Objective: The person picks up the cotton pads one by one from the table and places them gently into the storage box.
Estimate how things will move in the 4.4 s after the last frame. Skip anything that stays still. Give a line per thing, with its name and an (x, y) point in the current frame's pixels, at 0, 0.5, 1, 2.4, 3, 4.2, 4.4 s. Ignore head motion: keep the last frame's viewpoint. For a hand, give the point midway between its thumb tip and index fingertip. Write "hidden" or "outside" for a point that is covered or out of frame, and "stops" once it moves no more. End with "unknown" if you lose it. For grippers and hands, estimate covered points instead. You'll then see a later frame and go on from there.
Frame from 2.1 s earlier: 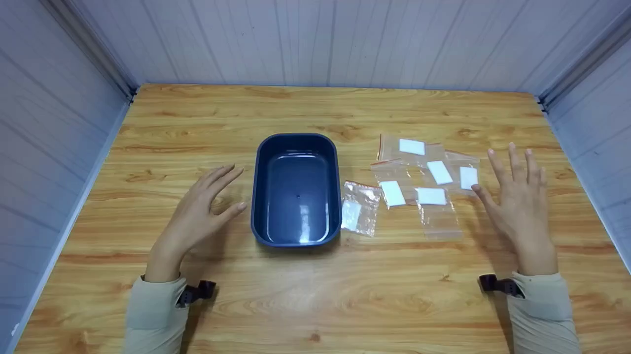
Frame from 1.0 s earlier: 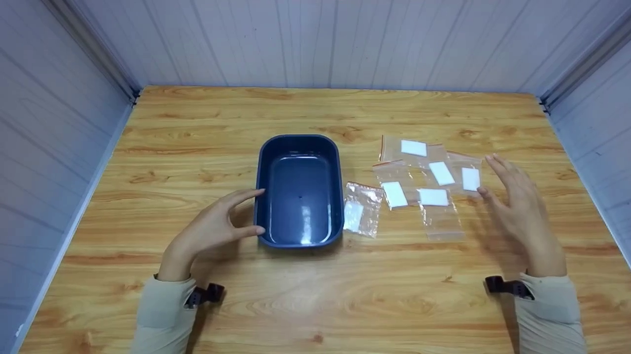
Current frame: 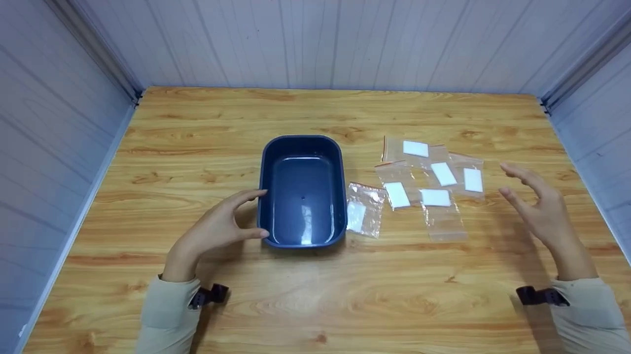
clear zip bag with white cotton pad: (441, 213) (441, 213) (441, 213) (441, 213) (438, 208) (421, 191) (407, 188)
right hand: (499, 176) (487, 191) (464, 206) (445, 224) (449, 220) (433, 183) (419, 179)

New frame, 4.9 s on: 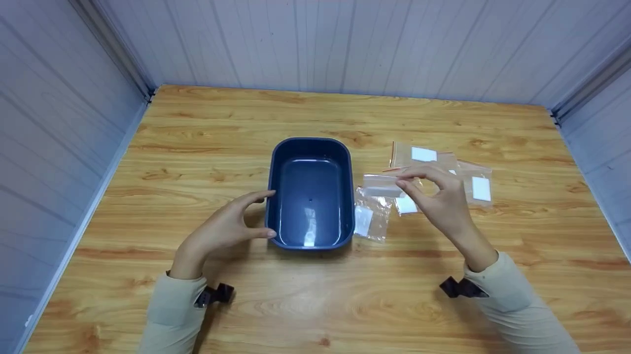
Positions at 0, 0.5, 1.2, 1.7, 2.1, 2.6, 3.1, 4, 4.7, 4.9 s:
clear zip bag with white cotton pad: (383, 186) (350, 192) (313, 213) (306, 224) (308, 221) (322, 208) stops
right hand: (395, 178) (362, 184) (322, 204) (312, 213) (314, 207) (332, 191) (354, 188) (381, 193) (380, 198) (378, 198)

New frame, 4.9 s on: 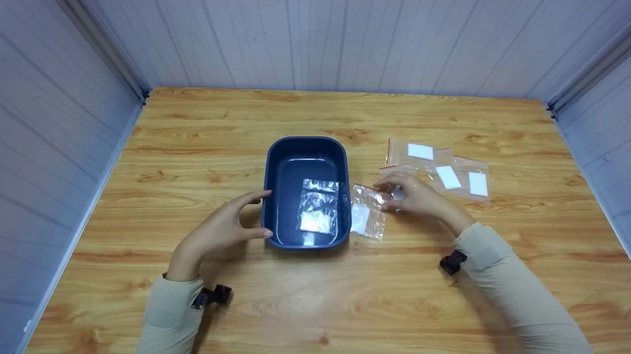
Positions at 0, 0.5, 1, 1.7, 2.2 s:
right hand: (375, 196) (373, 198) (372, 198) (377, 190) (384, 185)

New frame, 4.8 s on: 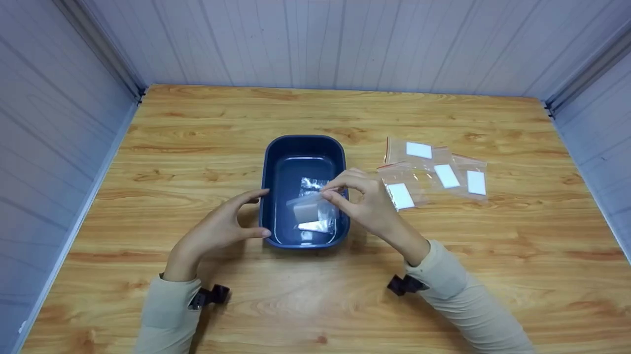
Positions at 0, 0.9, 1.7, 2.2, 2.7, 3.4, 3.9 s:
clear zip bag with white cotton pad: (310, 208) (297, 220) (294, 222) (305, 219) stops
right hand: (318, 192) (298, 205) (297, 203) (301, 197) (309, 198) (336, 189) (361, 176)

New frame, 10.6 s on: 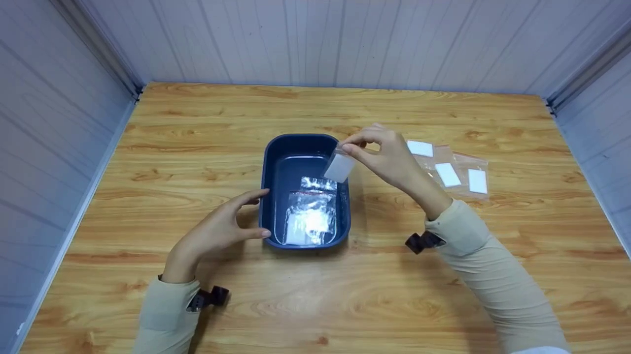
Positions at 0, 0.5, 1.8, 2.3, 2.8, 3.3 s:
clear zip bag with white cotton pad: (342, 164) (323, 173) (307, 190) stops
right hand: (339, 146) (318, 154) (299, 171) (301, 165) (312, 159) (332, 149)

